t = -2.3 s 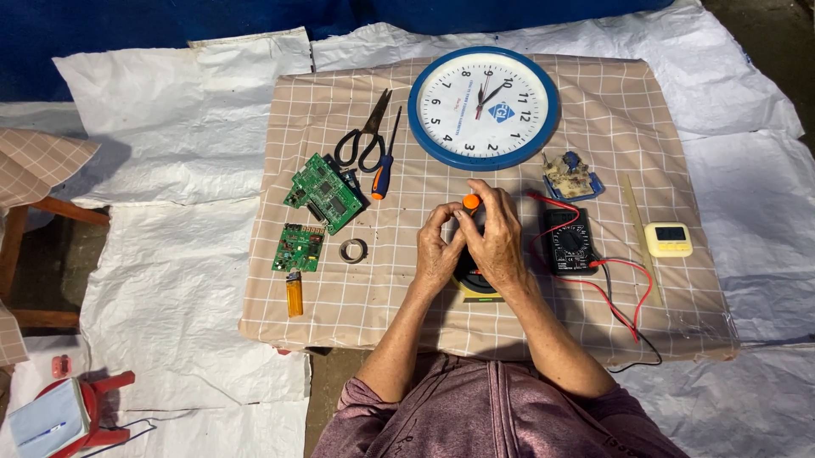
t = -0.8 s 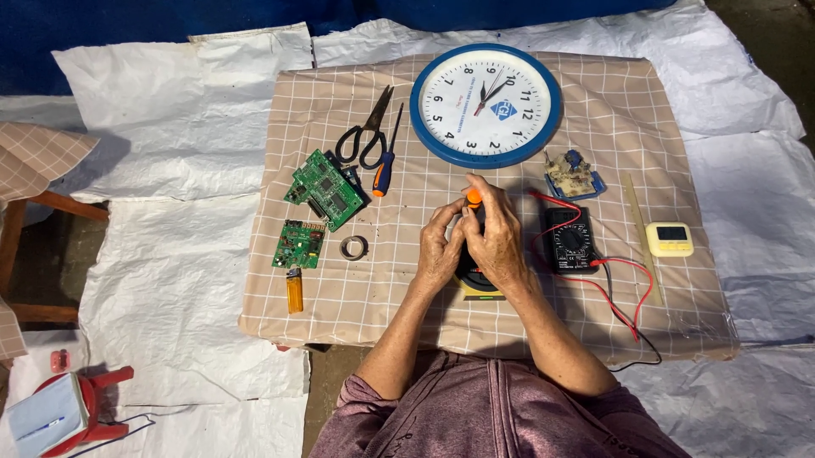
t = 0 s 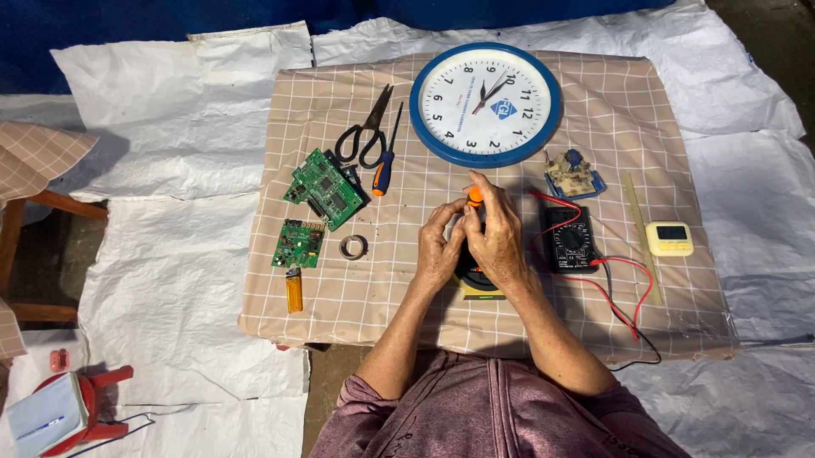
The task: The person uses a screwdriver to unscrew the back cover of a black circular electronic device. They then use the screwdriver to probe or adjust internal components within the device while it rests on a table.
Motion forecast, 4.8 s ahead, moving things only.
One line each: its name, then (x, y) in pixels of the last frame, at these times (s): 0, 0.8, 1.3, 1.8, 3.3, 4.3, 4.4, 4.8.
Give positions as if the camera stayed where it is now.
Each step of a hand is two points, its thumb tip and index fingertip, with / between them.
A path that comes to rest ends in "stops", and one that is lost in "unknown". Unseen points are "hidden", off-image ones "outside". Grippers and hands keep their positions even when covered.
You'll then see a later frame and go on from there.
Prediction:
right hand: (468, 204)/(470, 174) (459, 207)/(472, 173) (464, 206)/(471, 175) (457, 207)/(472, 173) (459, 205)/(474, 188) (457, 210)/(476, 192) (462, 208)/(472, 188) (458, 209)/(470, 180)

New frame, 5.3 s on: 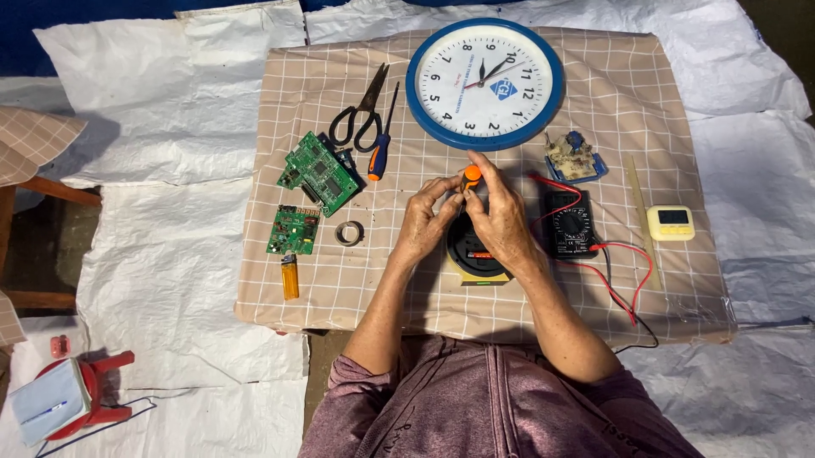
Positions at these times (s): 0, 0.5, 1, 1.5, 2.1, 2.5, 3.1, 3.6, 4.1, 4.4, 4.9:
left hand: (461, 199)/(468, 184) (467, 199)/(472, 182) (450, 191)/(461, 180) (436, 196)/(449, 188) (435, 201)/(447, 193) (438, 206)/(449, 198) (464, 231)/(459, 218) (457, 232)/(457, 223) (457, 220)/(453, 189) (460, 206)/(461, 172) (457, 206)/(462, 182)
right hand: (469, 192)/(471, 150) (464, 181)/(472, 143) (470, 180)/(469, 143) (476, 174)/(475, 138) (476, 174)/(473, 137) (472, 179)/(469, 143) (461, 184)/(468, 153) (460, 188)/(465, 156) (461, 194)/(465, 160) (465, 198)/(463, 161) (458, 194)/(463, 165)

